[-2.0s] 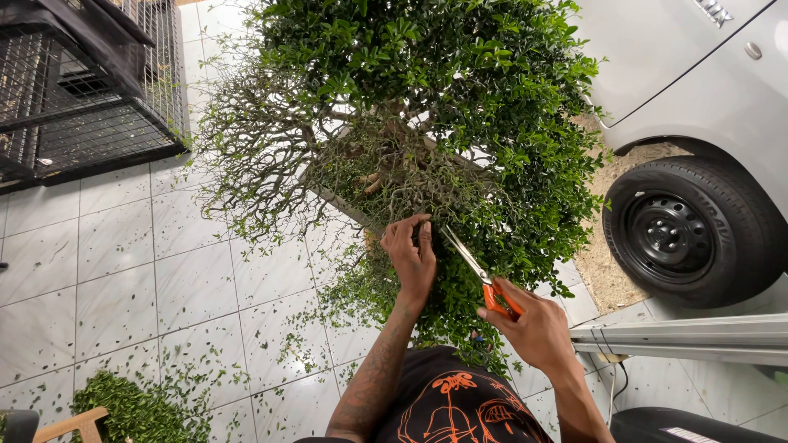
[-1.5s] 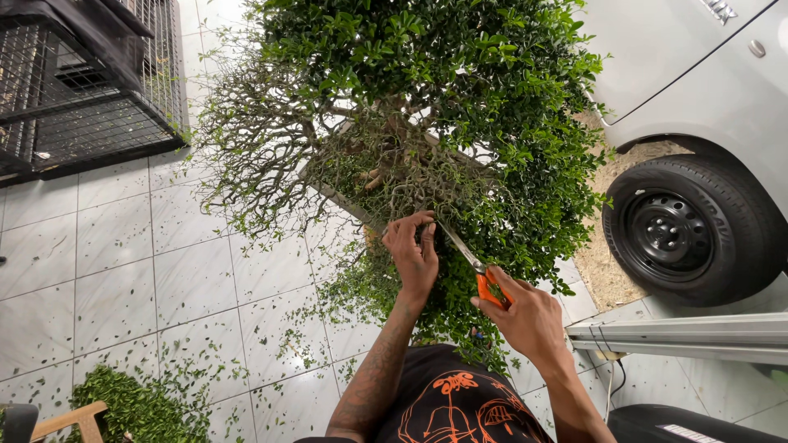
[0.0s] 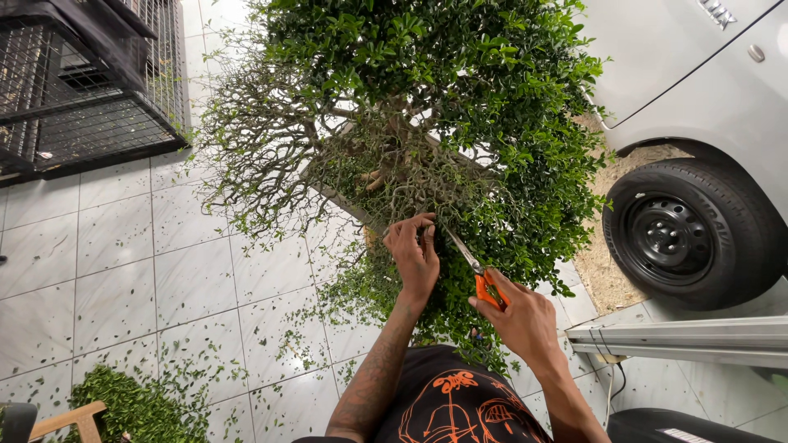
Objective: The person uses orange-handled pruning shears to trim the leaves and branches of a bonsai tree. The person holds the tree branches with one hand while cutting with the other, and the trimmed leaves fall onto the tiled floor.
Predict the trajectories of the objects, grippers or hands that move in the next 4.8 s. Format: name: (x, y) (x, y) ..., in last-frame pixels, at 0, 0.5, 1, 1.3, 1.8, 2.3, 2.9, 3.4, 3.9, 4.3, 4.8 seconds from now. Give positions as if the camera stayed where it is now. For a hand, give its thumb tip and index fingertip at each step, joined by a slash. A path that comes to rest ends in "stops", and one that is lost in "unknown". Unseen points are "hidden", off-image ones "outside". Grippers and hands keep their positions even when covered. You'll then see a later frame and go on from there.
orange-handled pruning shears: (479, 274) (483, 278) (479, 272) (480, 272) (489, 285) (491, 288) (492, 288) (495, 288) (486, 279) (490, 280) (487, 301)
right hand: (472, 301)/(490, 267) (475, 306)/(493, 273) (472, 301)/(488, 267) (474, 301)/(491, 266) (479, 312)/(500, 278) (482, 314)/(501, 282) (484, 314)/(501, 283) (487, 317)/(503, 282) (480, 311)/(497, 273) (487, 313)/(502, 276) (496, 317)/(473, 307)

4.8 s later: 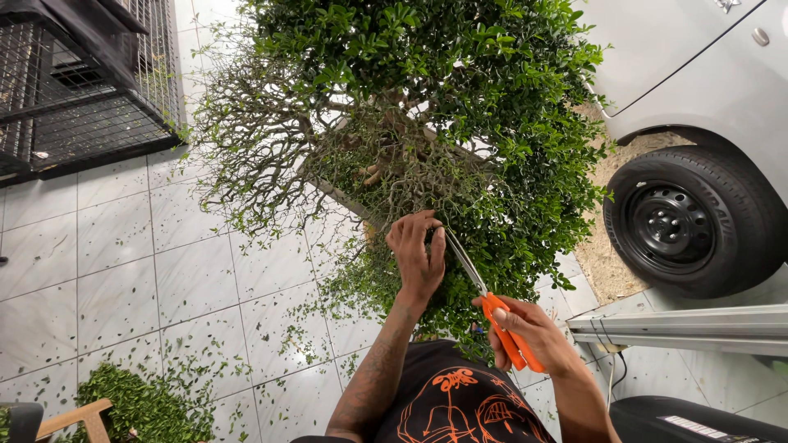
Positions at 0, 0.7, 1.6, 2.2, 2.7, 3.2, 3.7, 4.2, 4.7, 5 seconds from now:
orange-handled pruning shears: (486, 297) (485, 289) (500, 286) (488, 278) (484, 272) (499, 288) stops
left hand: (439, 230)/(439, 227) (444, 231)/(442, 228) (441, 236)/(449, 229) (442, 231)/(449, 225) (441, 232)/(449, 229) (441, 224)/(430, 204) (442, 218)/(436, 213) (429, 226)/(431, 226) (448, 218)/(437, 211) (441, 218)/(438, 213)
right hand: (496, 312)/(472, 303) (487, 307)/(474, 293) (490, 319)/(510, 279) (477, 309)/(502, 271) (475, 304)/(499, 268) (494, 317)/(509, 284) stops

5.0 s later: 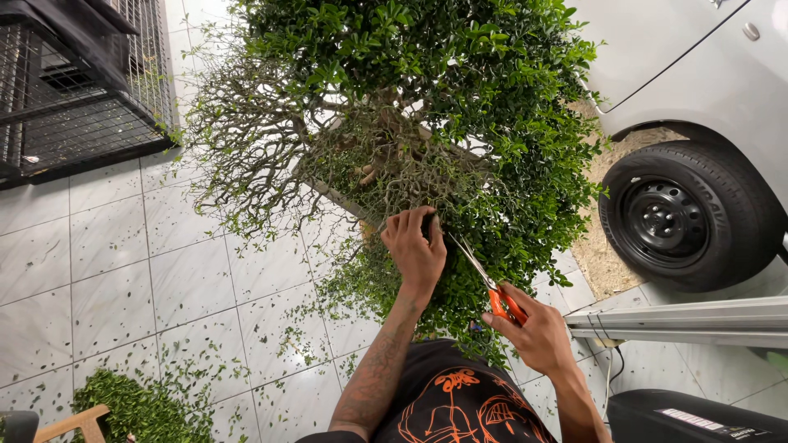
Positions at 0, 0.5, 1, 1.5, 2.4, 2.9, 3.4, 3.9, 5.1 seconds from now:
orange-handled pruning shears: (491, 287) (485, 284) (478, 275) (476, 274) (474, 272) (474, 274) (473, 268) (472, 265) (490, 290)
left hand: (437, 217)/(433, 212) (422, 223)/(425, 224) (420, 223)/(424, 208) (419, 223)/(422, 215) (420, 223)/(422, 216) (421, 223)/(423, 215) stops
right hand: (486, 316)/(504, 283) (480, 312)/(498, 278) (488, 288)/(472, 299) (501, 278)/(473, 290) (499, 270)/(471, 291) (497, 275)/(464, 287) (500, 267)/(464, 283) (498, 266)/(460, 279) (514, 299)/(474, 308)

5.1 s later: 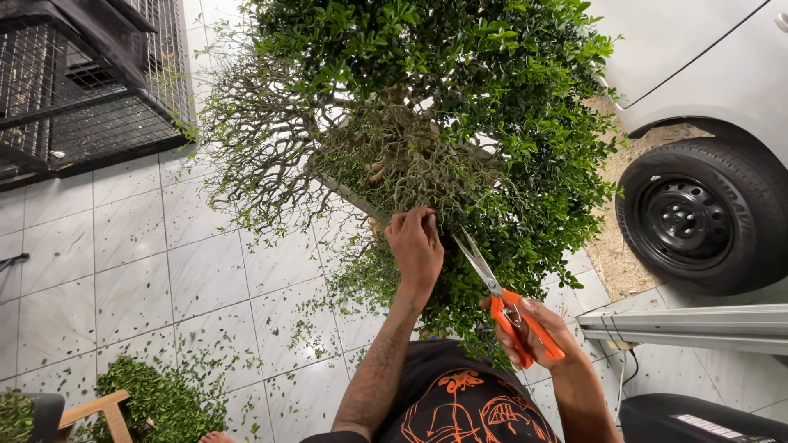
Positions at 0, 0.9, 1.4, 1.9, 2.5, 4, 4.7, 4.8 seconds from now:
orange-handled pruning shears: (496, 290) (478, 275) (474, 272) (478, 277) stops
right hand: (520, 300)/(480, 308) (472, 305)/(492, 273) (469, 302)/(484, 273) (468, 306)/(486, 278) (470, 305)/(488, 281) (475, 307)/(505, 321) (475, 308)/(500, 319) (473, 311)/(489, 278)

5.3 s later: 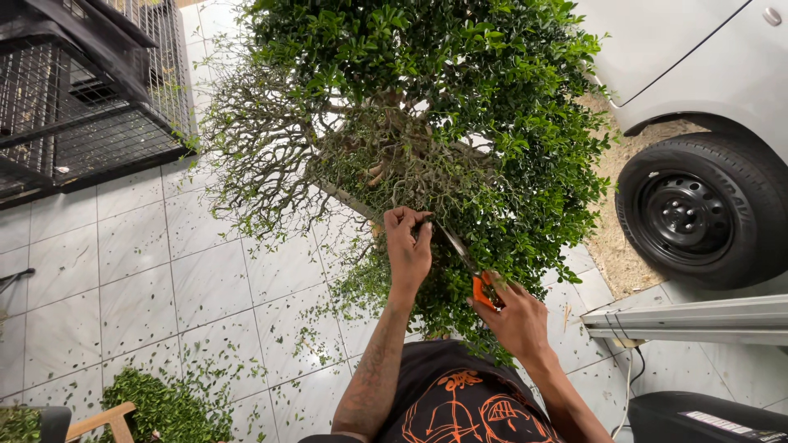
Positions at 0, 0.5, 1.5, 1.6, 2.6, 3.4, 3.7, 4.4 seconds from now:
left hand: (424, 221)/(424, 227) (428, 224)/(422, 231) (428, 223)/(423, 232) (429, 222)/(427, 228) (431, 221)/(430, 218) (434, 223)/(432, 220) (431, 222)/(432, 218) (430, 219)/(429, 209)

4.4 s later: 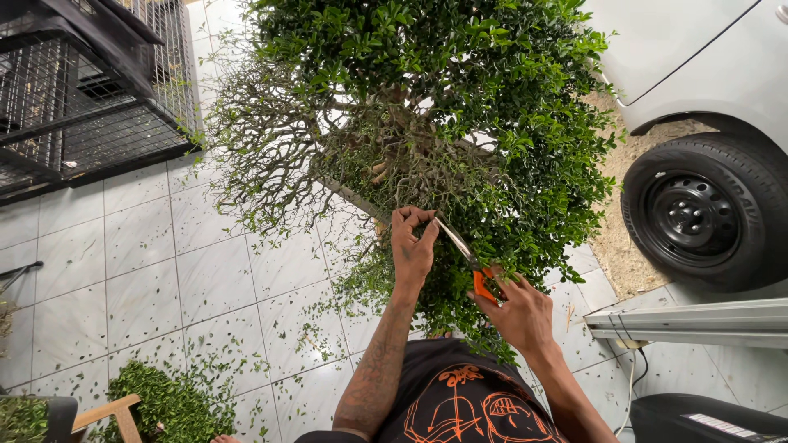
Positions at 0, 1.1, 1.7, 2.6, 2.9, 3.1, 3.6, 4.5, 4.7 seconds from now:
orange-handled pruning shears: (475, 266) (478, 265) (486, 277) (494, 273) (498, 283) (518, 285) (500, 254) (507, 253) (509, 262)
left hand: (434, 217)/(433, 207) (436, 220)/(438, 215) (432, 221)/(436, 220) (420, 235)/(419, 238) (435, 219)/(423, 213) (436, 230)/(426, 223) (427, 227)/(431, 226) (439, 232)/(436, 234) (438, 230)/(435, 232)
right hand: (478, 290)/(490, 263) (475, 294)/(489, 277) (481, 310)/(492, 282) (488, 306)/(509, 269) (494, 318)/(512, 278) (516, 322)/(530, 276) (506, 284)/(508, 251) (509, 284)/(515, 250) (514, 294)/(519, 257)

